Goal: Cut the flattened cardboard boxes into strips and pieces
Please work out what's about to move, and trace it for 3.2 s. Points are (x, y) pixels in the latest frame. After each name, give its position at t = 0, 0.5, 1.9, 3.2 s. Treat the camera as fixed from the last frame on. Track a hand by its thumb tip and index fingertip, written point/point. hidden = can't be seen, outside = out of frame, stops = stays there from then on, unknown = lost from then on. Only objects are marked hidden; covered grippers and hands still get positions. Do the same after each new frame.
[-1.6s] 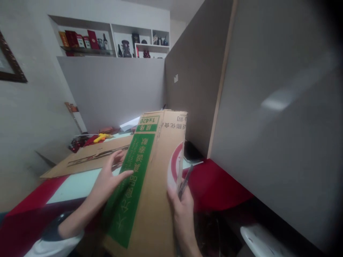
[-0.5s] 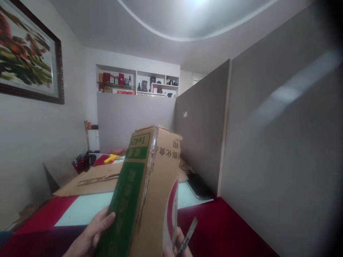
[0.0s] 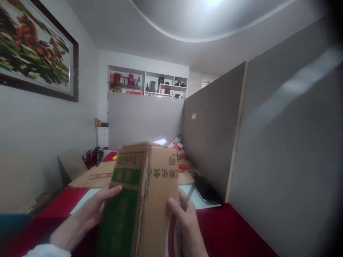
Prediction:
folded cardboard with green print: (143, 203) (138, 230) (129, 218) (139, 196)
slim metal utility knife: (188, 198) (195, 224) (171, 202) hidden
left hand: (126, 189)/(132, 184) (123, 205)/(127, 196) (108, 212)/(108, 201) (138, 195)/(137, 193)
right hand: (171, 196)/(167, 183) (173, 216)/(170, 211) (174, 213)/(165, 209) (143, 225)/(143, 199)

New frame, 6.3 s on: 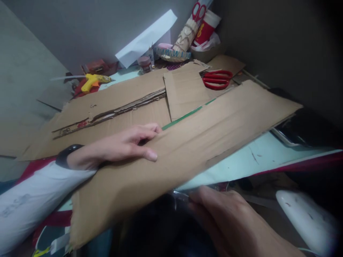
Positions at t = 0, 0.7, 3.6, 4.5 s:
folded cardboard with green print: (177, 156) (176, 156) (179, 160) (175, 163)
slim metal utility knife: (182, 196) (172, 197) (152, 225) (169, 214)
left hand: (161, 156)/(156, 153) (160, 158)/(153, 153) (163, 162)/(149, 161) (169, 155)/(175, 125)
right hand: (191, 212)/(192, 215) (189, 223)/(176, 204) (172, 242)/outside (181, 223)/(185, 223)

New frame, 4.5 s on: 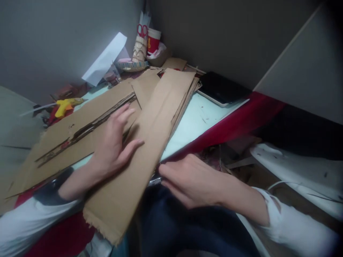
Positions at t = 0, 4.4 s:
folded cardboard with green print: (149, 143) (151, 128)
slim metal utility knife: (156, 181) (181, 182)
left hand: (143, 139)/(140, 115) (147, 131)/(142, 124)
right hand: (166, 183)/(169, 182) (197, 191)/(188, 198)

